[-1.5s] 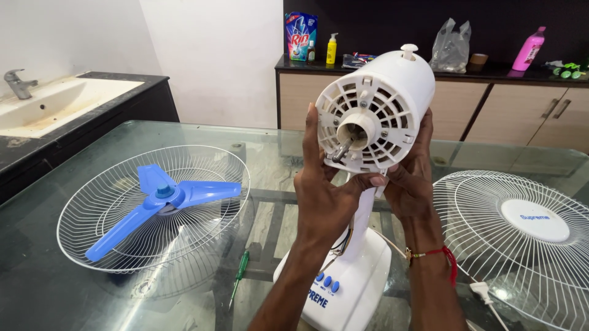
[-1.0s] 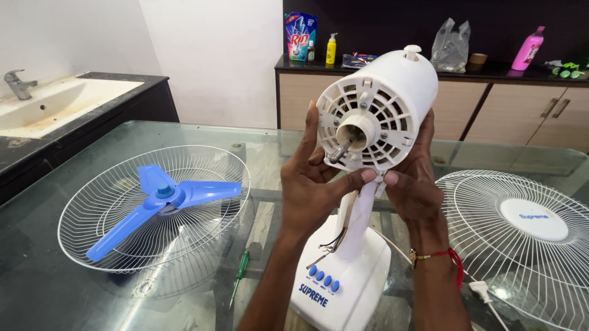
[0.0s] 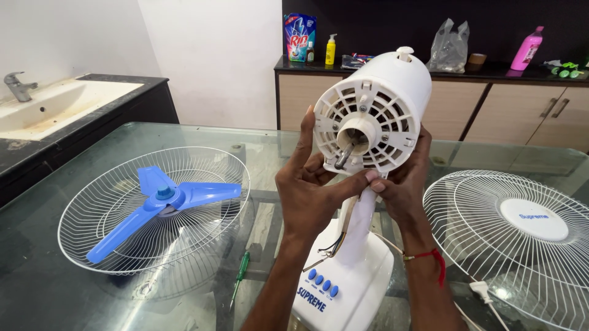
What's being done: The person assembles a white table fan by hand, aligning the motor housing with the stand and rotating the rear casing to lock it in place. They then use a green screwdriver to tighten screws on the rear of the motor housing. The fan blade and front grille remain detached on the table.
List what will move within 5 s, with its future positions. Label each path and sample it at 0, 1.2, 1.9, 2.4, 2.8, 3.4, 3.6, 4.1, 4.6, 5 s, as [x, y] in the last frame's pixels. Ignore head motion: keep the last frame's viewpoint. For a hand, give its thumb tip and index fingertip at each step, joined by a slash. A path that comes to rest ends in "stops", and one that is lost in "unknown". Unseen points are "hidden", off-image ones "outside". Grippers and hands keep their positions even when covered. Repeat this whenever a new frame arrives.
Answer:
left hand: [371, 174]/[308, 106] [368, 175]/[309, 103] [364, 177]/[308, 107] [366, 177]/[306, 109] [370, 173]/[304, 109] [358, 174]/[340, 152] [356, 171]/[339, 153] [358, 174]/[333, 148] [356, 178]/[325, 132] [373, 183]/[318, 115]
right hand: [375, 179]/[403, 121] [378, 159]/[411, 134] [378, 172]/[417, 137] [378, 171]/[409, 119] [381, 186]/[379, 136] [379, 182]/[382, 140] [383, 180]/[382, 144] [387, 181]/[375, 147] [384, 182]/[381, 147] [381, 181]/[384, 145]

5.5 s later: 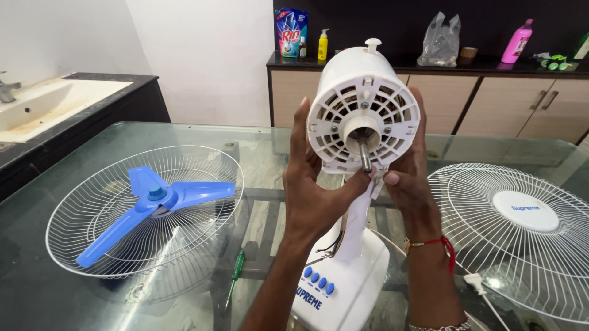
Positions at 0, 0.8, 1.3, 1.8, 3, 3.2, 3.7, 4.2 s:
left hand: [371, 173]/[303, 101] [382, 175]/[310, 94] [387, 181]/[313, 101] [389, 180]/[312, 97] [384, 182]/[325, 107] [392, 187]/[318, 98] [384, 178]/[320, 97] [368, 178]/[313, 101]
right hand: [387, 177]/[409, 104] [383, 178]/[402, 101] [382, 181]/[400, 105] [381, 179]/[405, 107] [389, 186]/[402, 110] [383, 163]/[399, 111] [383, 180]/[407, 112] [388, 175]/[409, 116]

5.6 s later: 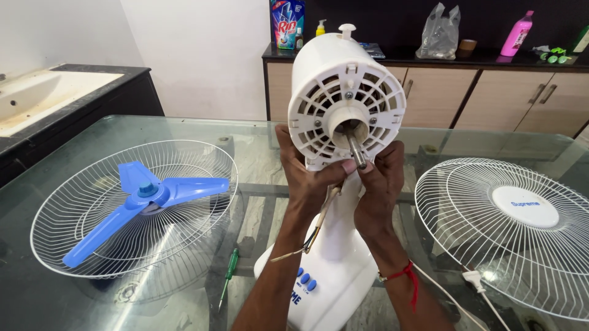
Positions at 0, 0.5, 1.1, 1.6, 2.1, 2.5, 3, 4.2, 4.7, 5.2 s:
left hand: [352, 161]/[309, 130] [336, 159]/[275, 89] [324, 155]/[281, 68] [317, 149]/[286, 68] [328, 149]/[287, 68] [325, 146]/[288, 68] [328, 147]/[285, 67] [303, 164]/[283, 76] [302, 162]/[276, 73] [312, 153]/[279, 60]
right hand: [365, 162]/[369, 157] [373, 161]/[377, 155] [358, 162]/[400, 90] [356, 166]/[392, 102] [361, 169]/[393, 109] [360, 167]/[391, 108] [363, 156]/[366, 155] [324, 171]/[377, 119] [319, 169]/[361, 116] [320, 169]/[345, 128]

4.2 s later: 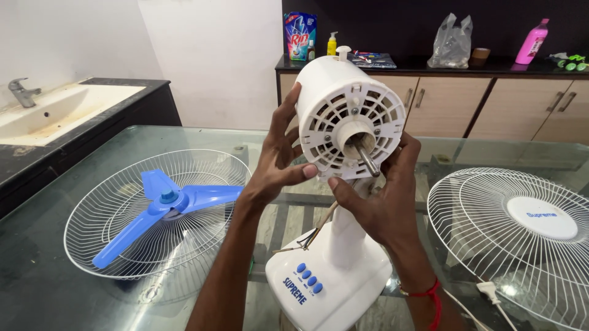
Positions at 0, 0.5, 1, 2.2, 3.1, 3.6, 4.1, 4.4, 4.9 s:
white table fan with motor housing: [350, 123] [348, 123] [346, 125] [344, 124] [342, 128] stops
left hand: [313, 173]/[294, 89] [313, 171]/[288, 86] [322, 163]/[290, 74] [319, 165]/[289, 75] [309, 166]/[292, 81] [307, 166]/[291, 84] [312, 136]/[288, 79] [321, 117]/[306, 66] [333, 112]/[322, 58]
right hand: [334, 180]/[386, 129] [328, 178]/[370, 126] [330, 178]/[354, 138] [334, 159]/[405, 81] [304, 150]/[369, 83] [308, 152]/[368, 90] [360, 142]/[369, 90] [347, 112]/[362, 90] [351, 107]/[362, 88]

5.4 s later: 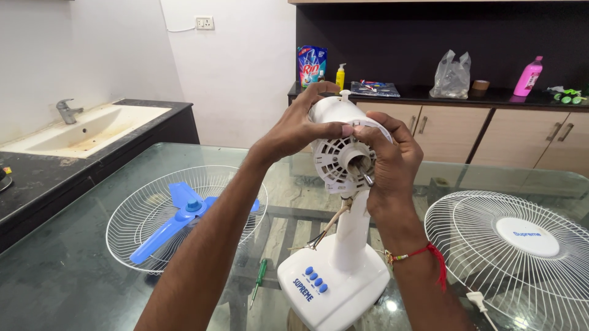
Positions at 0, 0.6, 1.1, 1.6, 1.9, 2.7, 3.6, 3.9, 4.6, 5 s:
left hand: [346, 135]/[335, 89] [346, 137]/[331, 92] [345, 137]/[338, 93] [348, 132]/[328, 95] [348, 132]/[330, 97] [344, 133]/[323, 100] [345, 140]/[333, 81] [345, 143]/[357, 100] [344, 138]/[352, 108] [345, 133]/[348, 102]
right hand: [363, 131]/[372, 116] [361, 132]/[371, 118] [367, 132]/[371, 116] [363, 132]/[374, 121] [364, 132]/[377, 120] [362, 135]/[378, 127] [363, 135]/[376, 125] [360, 136]/[367, 122] [357, 130]/[358, 118] [356, 132]/[365, 117]

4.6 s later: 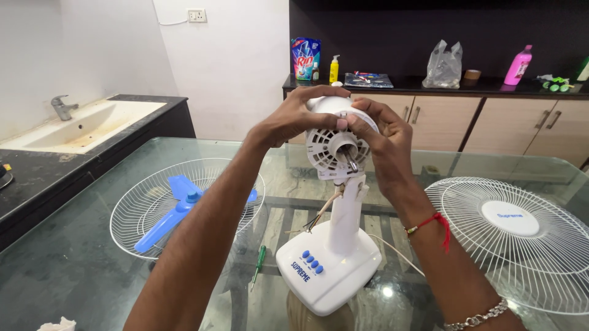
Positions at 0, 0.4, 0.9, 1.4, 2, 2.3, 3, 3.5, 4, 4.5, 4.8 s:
left hand: [339, 126]/[347, 98] [340, 121]/[343, 92] [340, 117]/[342, 93] [339, 116]/[342, 97] [341, 121]/[342, 97] [342, 133]/[344, 95] [342, 125]/[335, 94] [338, 126]/[334, 96] [338, 120]/[331, 97] [340, 122]/[332, 99] [344, 121]/[338, 105]
right hand: [351, 119]/[352, 107] [351, 120]/[359, 105] [347, 121]/[364, 112] [347, 118]/[362, 114] [342, 120]/[355, 115] [352, 122]/[365, 113] [360, 109]/[345, 82] [356, 131]/[340, 84] [356, 125]/[338, 83] [363, 127]/[349, 89] [378, 129]/[368, 118]

